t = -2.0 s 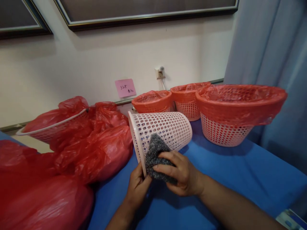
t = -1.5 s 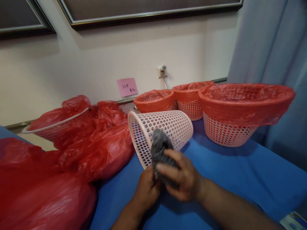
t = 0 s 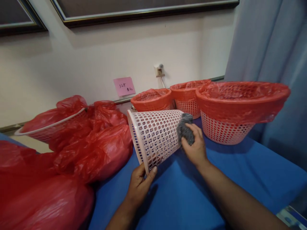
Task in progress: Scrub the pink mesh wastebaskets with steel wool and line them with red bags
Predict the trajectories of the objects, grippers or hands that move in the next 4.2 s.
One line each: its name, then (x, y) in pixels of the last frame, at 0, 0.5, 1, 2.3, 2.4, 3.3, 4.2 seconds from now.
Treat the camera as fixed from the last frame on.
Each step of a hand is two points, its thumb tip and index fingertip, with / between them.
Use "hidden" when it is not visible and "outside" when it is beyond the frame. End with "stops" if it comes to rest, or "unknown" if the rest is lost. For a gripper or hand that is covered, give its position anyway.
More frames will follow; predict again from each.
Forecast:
unlined pink mesh wastebasket: (155, 136) (158, 128) (158, 126) (153, 133) (156, 129) (155, 136) (156, 127)
gray steel wool scrubber: (186, 130) (161, 152) (162, 154) (166, 149) (158, 157) (191, 133) (161, 151)
left hand: (157, 167)/(160, 158) (162, 173)/(168, 169) (167, 173)/(167, 163) (166, 175)/(165, 158) (160, 171)/(159, 156) (160, 171)/(168, 161) (165, 172)/(168, 167)
right hand: (184, 139)/(186, 126) (169, 169)/(161, 156) (168, 177)/(159, 164) (172, 166)/(166, 150) (166, 180)/(155, 167) (186, 134)/(191, 123) (169, 170)/(161, 156)

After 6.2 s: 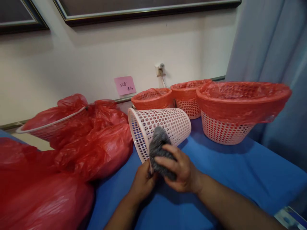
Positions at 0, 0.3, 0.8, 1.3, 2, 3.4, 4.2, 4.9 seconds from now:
unlined pink mesh wastebasket: hidden (155, 134) (165, 125) (156, 135) (152, 130) (157, 135) stops
gray steel wool scrubber: (161, 151) (179, 132) (160, 147) (188, 126) (161, 147) (179, 132) (185, 131) (192, 133)
right hand: (168, 167)/(160, 153) (180, 143)/(179, 130) (168, 162)/(164, 146) (182, 135)/(191, 121) (172, 157)/(161, 152) (181, 145)/(177, 132) (185, 140)/(183, 128) (191, 132)/(192, 122)

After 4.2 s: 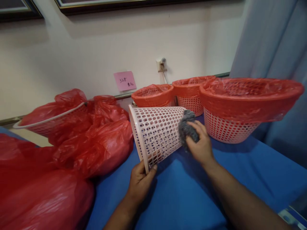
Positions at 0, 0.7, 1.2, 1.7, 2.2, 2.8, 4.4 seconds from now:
unlined pink mesh wastebasket: (156, 134) (157, 132) (157, 131) (161, 133) (159, 128) (160, 132) hidden
gray steel wool scrubber: (187, 128) (194, 131) (188, 129) (183, 129) (158, 158) (173, 138) (186, 129)
left hand: (157, 164)/(160, 156) (161, 164)/(169, 158) (156, 166)/(159, 154) (159, 170)/(169, 161) (159, 166)/(159, 155) (163, 168)/(170, 164) unknown
right hand: (187, 137)/(185, 125) (193, 129)/(194, 120) (187, 135)/(186, 124) (185, 140)/(184, 128) (169, 172)/(156, 161) (180, 150)/(175, 136) (185, 135)/(186, 124)

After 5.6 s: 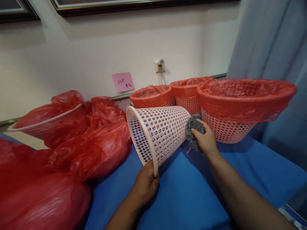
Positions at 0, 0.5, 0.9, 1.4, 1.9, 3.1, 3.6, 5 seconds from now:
unlined pink mesh wastebasket: (156, 134) (158, 134) (155, 129) (156, 135) (157, 136) (154, 135) (166, 128) (161, 125)
gray steel wool scrubber: (194, 131) (176, 136) (163, 152) (195, 131) (179, 134) (190, 125) (159, 152) (163, 150)
left hand: (159, 175)/(169, 161) (159, 165)/(162, 157) (165, 173)/(169, 166) (156, 167)/(159, 157) (160, 170)/(165, 161) (161, 169)/(164, 155) (161, 170)/(167, 164) (163, 172)/(172, 164)
right hand: (191, 130)/(193, 121) (179, 147)/(177, 134) (172, 163)/(165, 150) (192, 129)/(194, 121) (183, 145)/(181, 132) (184, 133)/(192, 120) (170, 170)/(157, 161) (171, 166)/(162, 151)

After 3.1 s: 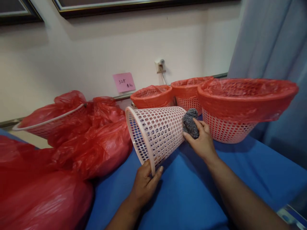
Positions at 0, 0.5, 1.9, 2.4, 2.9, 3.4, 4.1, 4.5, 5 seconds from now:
unlined pink mesh wastebasket: (155, 134) (166, 127) (161, 125) (155, 128) (154, 134) (156, 133) (155, 134) (157, 127) (156, 130)
gray steel wool scrubber: (190, 124) (159, 151) (163, 149) (165, 146) (188, 127) (195, 128) (195, 128) (163, 148) (166, 147)
left hand: (162, 168)/(165, 155) (162, 169)/(168, 163) (164, 171)/(172, 164) (165, 171)/(169, 159) (162, 169)/(166, 156) (162, 169)/(171, 158) (161, 169)/(164, 158) (163, 170)/(170, 166) unknown
right hand: (184, 133)/(192, 120) (170, 168)/(158, 160) (171, 165)/(163, 150) (173, 164)/(165, 148) (186, 136)/(187, 122) (191, 131)/(193, 119) (191, 131)/(194, 119) (174, 162)/(167, 148) (173, 168)/(163, 153)

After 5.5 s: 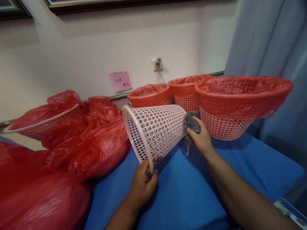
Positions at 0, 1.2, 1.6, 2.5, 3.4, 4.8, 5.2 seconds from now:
unlined pink mesh wastebasket: (153, 132) (150, 134) (155, 126) (151, 133) (150, 128) (148, 135) (143, 136)
gray steel wool scrubber: (191, 127) (190, 129) (159, 150) (189, 126) (163, 148) (188, 125) (191, 156)
left hand: (157, 170)/(161, 156) (161, 171)/(164, 158) (160, 168)/(163, 158) (159, 171)/(167, 156) (162, 174)/(170, 163) (140, 165)/(142, 158) (112, 129)/(108, 121)
right hand: (187, 130)/(189, 118) (186, 131)/(188, 120) (170, 168)/(159, 155) (186, 132)/(187, 119) (173, 165)/(162, 150) (187, 135)/(186, 121) (189, 154)/(187, 140)

